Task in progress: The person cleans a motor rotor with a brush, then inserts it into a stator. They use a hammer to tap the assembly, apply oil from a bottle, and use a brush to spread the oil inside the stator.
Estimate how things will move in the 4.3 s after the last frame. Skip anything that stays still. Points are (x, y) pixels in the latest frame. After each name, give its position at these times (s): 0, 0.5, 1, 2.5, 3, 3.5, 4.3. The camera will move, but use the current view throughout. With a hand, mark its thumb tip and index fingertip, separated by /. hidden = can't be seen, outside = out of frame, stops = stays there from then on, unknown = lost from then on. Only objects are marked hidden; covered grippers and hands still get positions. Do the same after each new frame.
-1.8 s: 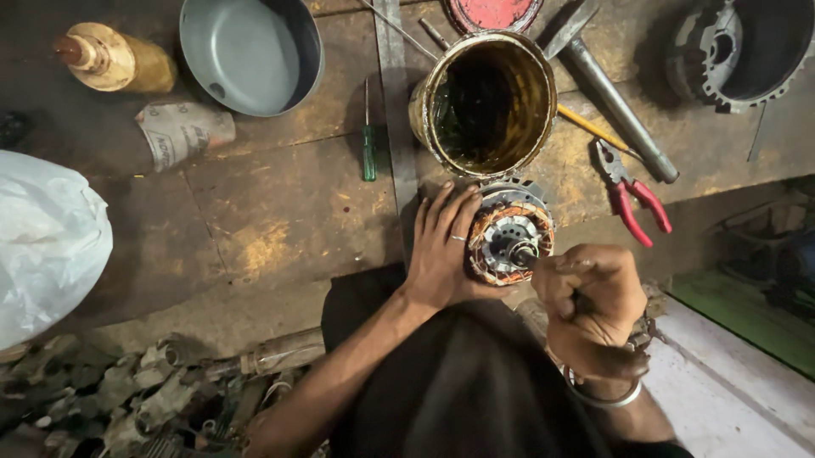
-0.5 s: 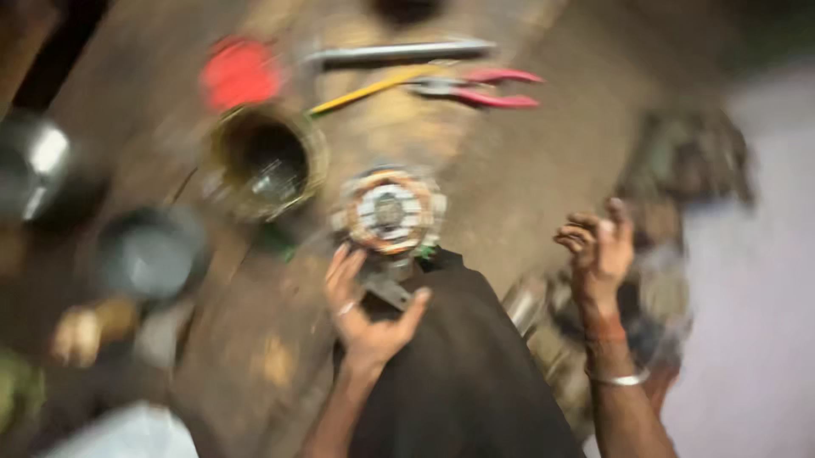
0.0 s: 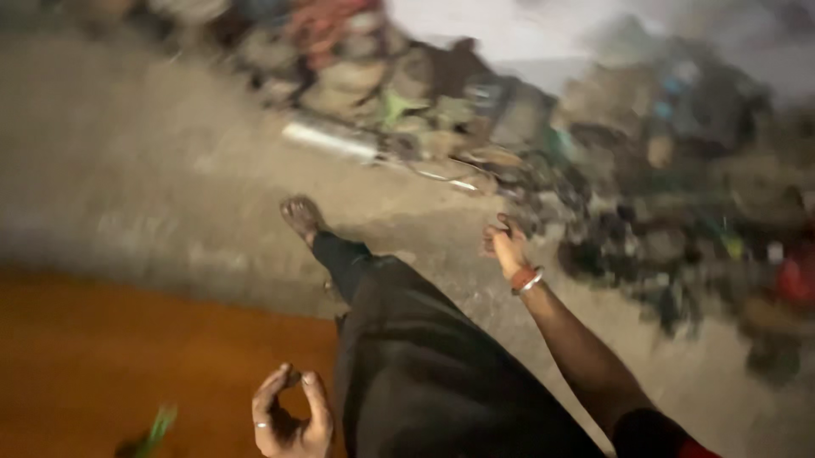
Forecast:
brown cloth rag: (452, 70) (452, 70) (624, 345) outside outside stops
copper-wound motor assembly with shaft: (9, 186) (9, 186) (9, 186) (9, 186) (9, 186) outside (18, 149)
left hand: (308, 370)/(287, 371) (372, 388)/(363, 378) (370, 454)/(360, 436) outside outside outside outside
right hand: (490, 225)/(498, 210) (507, 244)/(503, 240) (607, 340)/(633, 338) (85, 340)/(103, 312) outside outside outside

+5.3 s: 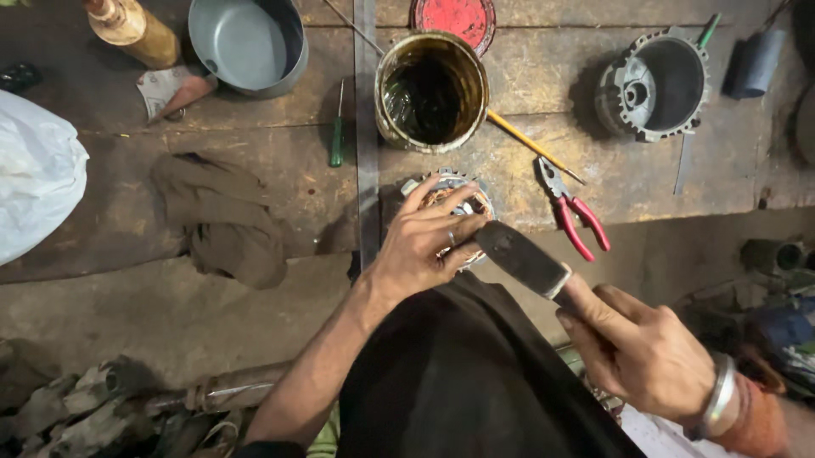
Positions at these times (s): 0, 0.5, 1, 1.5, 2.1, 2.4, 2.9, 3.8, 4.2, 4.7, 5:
steel hammer: (560, 290) (625, 287) (628, 223) (609, 224) (693, 273) (597, 270) (585, 278) (579, 145) (581, 152) stops
copper-wound motor assembly with shaft: (452, 216) (451, 217) (449, 218) (454, 220) (464, 219) (460, 219) (463, 217) (466, 224) (468, 223) (461, 222) (461, 222)
left hand: (477, 249)/(483, 221) (481, 245)/(482, 217) (479, 271)/(458, 201) (475, 274)/(407, 190) (502, 239)/(494, 214) (501, 239)/(494, 217) (501, 245)/(493, 222) (490, 251)/(500, 214) (508, 265)/(476, 235) (394, 255)/(363, 229) (312, 234)/(289, 214)
right hand: (585, 332)/(583, 285) (597, 308)/(596, 263) (610, 245)/(631, 192) (596, 219)/(600, 189) (700, 304)/(698, 249) (621, 297)/(619, 247) (613, 306)/(604, 256) (576, 155)/(586, 142) (554, 211)/(553, 195) (477, 239)/(531, 184) (430, 240)/(559, 191)

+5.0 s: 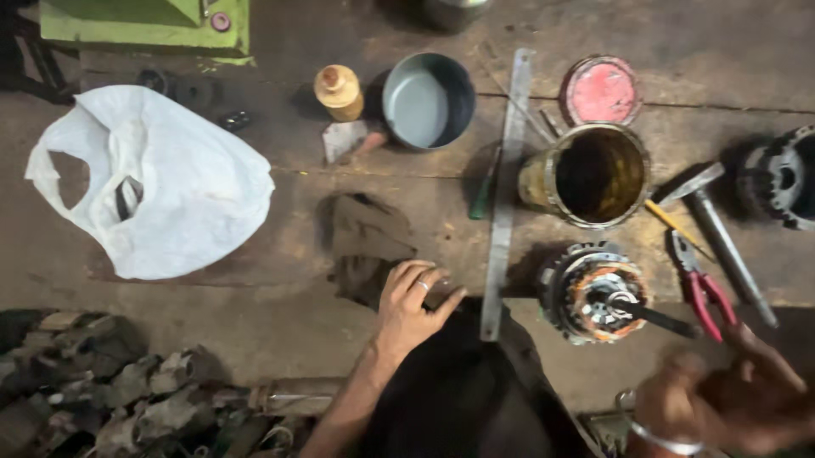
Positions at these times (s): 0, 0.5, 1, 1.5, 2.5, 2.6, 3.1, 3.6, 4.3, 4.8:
yellowish oil bottle: (339, 93) (332, 95) (602, 414) (775, 408) (716, 287) (714, 286) (719, 285) (721, 290) (724, 291) (752, 314)
left hand: (458, 291)/(443, 272) (417, 278)/(413, 268) (496, 322)/(479, 273) (606, 349)/(603, 291) (614, 346)/(601, 289) (611, 348)/(602, 280) (613, 347)/(603, 286) (614, 347)/(600, 289) (608, 346)/(606, 292) (611, 344)/(597, 276)
right hand: (617, 329)/(779, 310) (318, 119)/(344, 20) outside/(728, 369) (742, 412)/outside (682, 305)/(677, 294) (688, 304)/(676, 292) (691, 310)/(676, 295) (692, 311)/(675, 296) (689, 311)/(673, 296) (707, 313)/(763, 287)

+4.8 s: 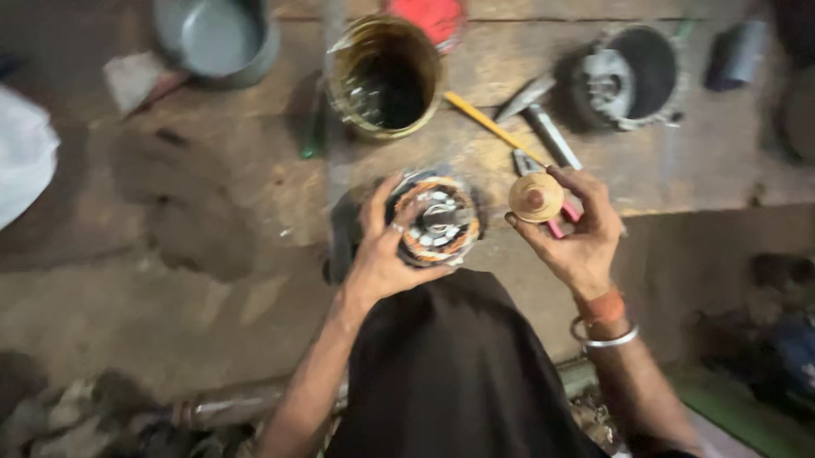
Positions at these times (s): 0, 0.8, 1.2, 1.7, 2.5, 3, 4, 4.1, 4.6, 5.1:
yellowish oil bottle: (536, 198) (671, 186) (678, 181) (667, 184) stops
left hand: (449, 268)/(410, 191) (451, 267)/(411, 204) (449, 270)/(411, 199) (424, 261)/(382, 213) (407, 132)/(366, 54) (409, 134)/(340, 53) (414, 142)/(349, 56) (412, 142)/(350, 56) (408, 144)/(350, 60) (412, 137)/(354, 61)
right hand: (521, 215)/(561, 176) (657, 188)/(696, 181) (669, 192)/(724, 183) (507, 229)/(523, 203) (387, 98)/(375, 83) (397, 114)/(393, 111) (433, 120)/(390, 124) (437, 118)/(393, 122) (464, 120)/(405, 103) (476, 155)/(431, 99)

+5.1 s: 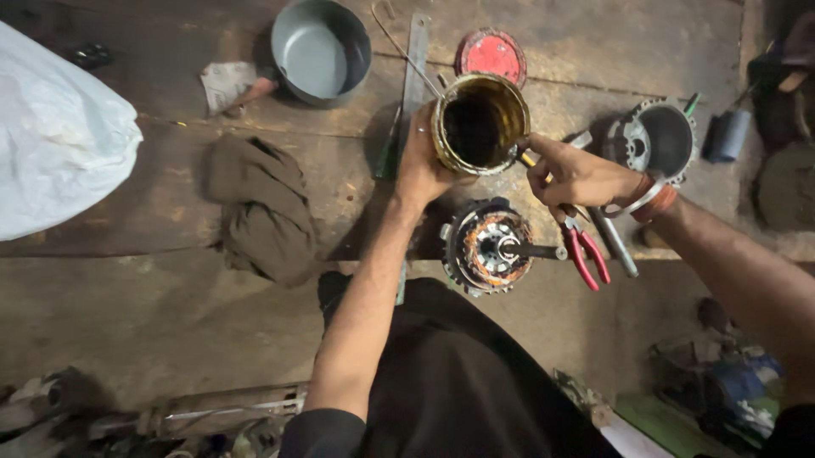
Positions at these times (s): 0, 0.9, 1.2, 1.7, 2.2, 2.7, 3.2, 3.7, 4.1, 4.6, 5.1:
left hand: (482, 174)/(443, 102) (478, 173)/(443, 100) (481, 175)/(441, 102) (479, 173)/(440, 103) (454, 206)/(436, 185) (560, 264)/(566, 237) (553, 261)/(559, 239) (555, 260)/(560, 238) (554, 263)/(560, 238) (477, 190)/(421, 142) (480, 170)/(436, 122)
right hand: (552, 199)/(509, 144) (600, 184)/(549, 125) (589, 159)/(560, 115) (593, 177)/(541, 144) (582, 268)/(573, 214) (543, 278)/(532, 237) (524, 279)/(517, 243) (539, 280)/(526, 256) (543, 287)/(538, 240) (549, 163)/(529, 124) (543, 173)/(514, 153)

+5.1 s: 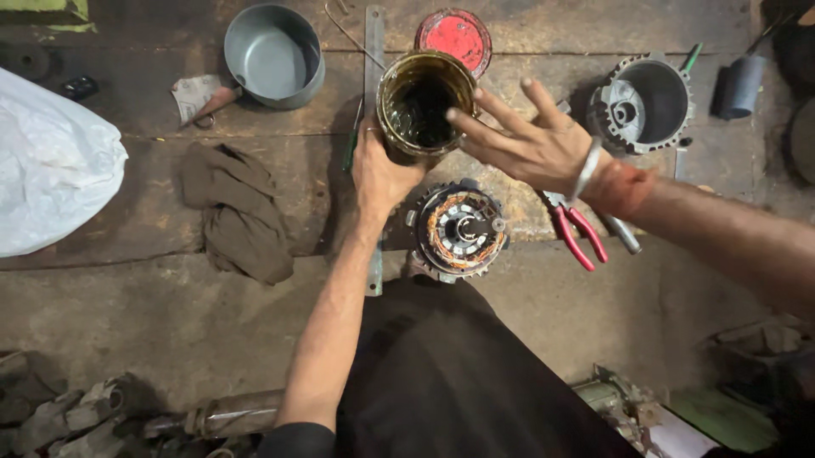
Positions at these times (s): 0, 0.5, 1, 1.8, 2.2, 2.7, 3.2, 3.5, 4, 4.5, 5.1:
left hand: (436, 151)/(385, 108) (468, 216)/(461, 189) (497, 237)/(511, 208) (498, 239)/(501, 211) (502, 240)/(501, 212) (512, 236)/(496, 211) (429, 172)/(370, 128) (438, 153)/(380, 104) (435, 156)/(379, 107) (426, 167)/(368, 128) (484, 239)/(503, 210)
right hand: (493, 146)/(457, 129) (521, 257)/(514, 196) (474, 268)/(470, 227) (498, 280)/(486, 219) (494, 265)/(476, 221) (514, 262)/(504, 200) (502, 170)/(470, 119) (476, 160)/(457, 116) (483, 161)/(458, 134) (585, 195)/(544, 157) (493, 270)/(486, 225)

